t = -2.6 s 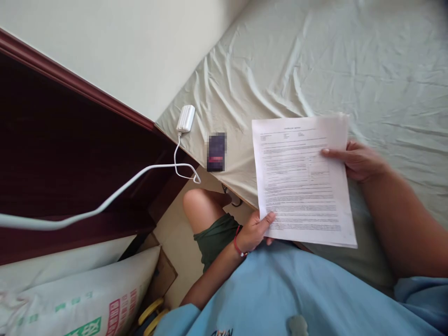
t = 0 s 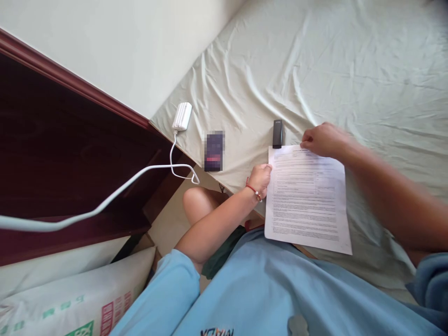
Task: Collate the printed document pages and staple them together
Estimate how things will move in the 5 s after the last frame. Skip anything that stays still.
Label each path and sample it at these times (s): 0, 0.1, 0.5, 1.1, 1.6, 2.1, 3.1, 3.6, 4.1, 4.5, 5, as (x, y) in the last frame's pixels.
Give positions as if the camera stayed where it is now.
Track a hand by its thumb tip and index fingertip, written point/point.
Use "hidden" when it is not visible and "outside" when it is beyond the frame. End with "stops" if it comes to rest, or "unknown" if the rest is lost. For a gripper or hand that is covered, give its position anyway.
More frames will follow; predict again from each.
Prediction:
stack of printed white pages: (307, 198) (307, 199) (306, 198) (308, 209) (296, 189) (287, 185) stops
left hand: (276, 166)/(275, 170) (276, 166)/(275, 170) (276, 166)/(277, 169) (276, 173)/(274, 184) (266, 177)/(267, 182) (257, 186)/(264, 192) (258, 187)/(264, 189) stops
right hand: (299, 143)/(301, 145) (298, 139)/(294, 137) (293, 151)/(271, 148) (301, 150)/(297, 154) (296, 136)/(296, 141) (306, 128)/(312, 137) (307, 136)/(313, 134) (303, 139)/(304, 139) stops

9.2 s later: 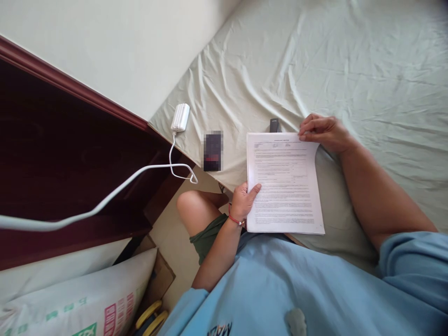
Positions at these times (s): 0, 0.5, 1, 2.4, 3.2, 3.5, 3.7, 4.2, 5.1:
stack of printed white pages: (283, 183) (281, 179) (283, 177) (289, 176) (291, 179) stops
left hand: (262, 183)/(261, 184) (262, 186)/(258, 179) (252, 181)/(257, 182) (249, 180)/(255, 186) (257, 182)/(258, 179) stops
right hand: (297, 140)/(300, 136) (297, 143)/(297, 129) (303, 132)/(307, 128) (308, 133)/(311, 132) (306, 139)/(309, 135) (304, 139)/(309, 135) (304, 139)/(310, 136) (304, 138)/(313, 133) (305, 133)/(311, 130)

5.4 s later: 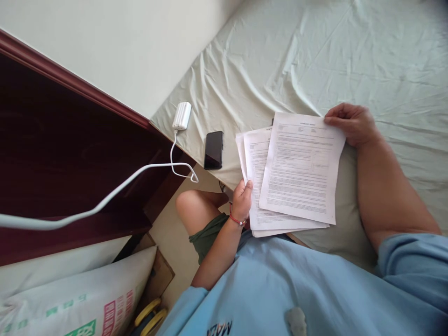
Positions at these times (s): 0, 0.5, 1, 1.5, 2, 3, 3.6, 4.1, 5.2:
stack of printed white pages: (292, 175) (292, 178) (293, 178) (293, 179) (293, 179) (287, 183) (291, 194) (287, 196) (291, 197)
left hand: (252, 179)/(256, 176) (254, 180)/(256, 175) (251, 180)/(255, 175) (252, 179)/(256, 175) (254, 179)/(257, 173) (251, 179)/(258, 176) (265, 196)/(268, 188) (259, 184)/(258, 178) (276, 175)/(276, 170)
right hand: (321, 123)/(328, 120) (317, 126)/(323, 123) (318, 126)/(324, 124) (318, 127)/(323, 124) (318, 128)/(323, 125) (303, 128)/(306, 127) (286, 142)/(283, 148) (280, 144)/(288, 151) (257, 150)/(260, 154)

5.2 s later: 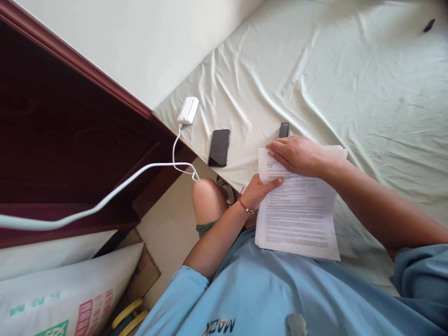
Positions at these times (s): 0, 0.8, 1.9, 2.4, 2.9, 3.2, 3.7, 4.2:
stack of printed white pages: (298, 201) (295, 185) (293, 197) (296, 200) (297, 200) (295, 200) (292, 192) (295, 193)
left hand: (285, 178)/(283, 174) (269, 169)/(273, 165) (277, 175)/(278, 170) (280, 176)/(279, 170) (281, 172)/(280, 175) (275, 169)/(281, 173) (264, 167)/(272, 166) (271, 166)/(277, 166)
right hand: (268, 152)/(268, 157) (319, 147)/(307, 142) (310, 145)/(311, 126) (276, 157)/(272, 163) (275, 157)/(273, 162) (275, 155)/(272, 163) (325, 149)/(320, 138) (310, 164)/(307, 163)

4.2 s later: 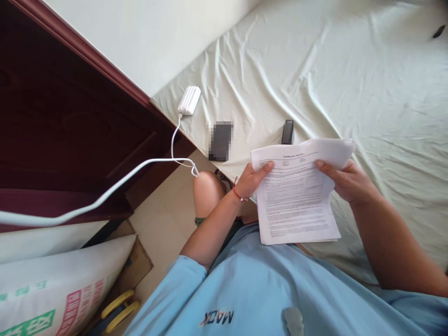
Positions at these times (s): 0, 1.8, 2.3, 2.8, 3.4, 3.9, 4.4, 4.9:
stack of printed white pages: (297, 191) (302, 202) (302, 200) (306, 199) (308, 203) (309, 197) (304, 168) (288, 179)
left hand: (276, 163)/(280, 164) (273, 162)/(275, 165) (277, 159)/(276, 162) (279, 159)/(279, 162) (278, 161)/(280, 168) (283, 155)/(280, 164) (270, 157)/(276, 165) (273, 180)/(273, 177)
right hand: (315, 163)/(311, 163) (294, 151)/(295, 158) (301, 149)/(302, 154) (299, 144)/(287, 139) (304, 149)/(294, 137) (342, 171)/(338, 167) (320, 170)/(316, 170) (310, 169)/(306, 172)

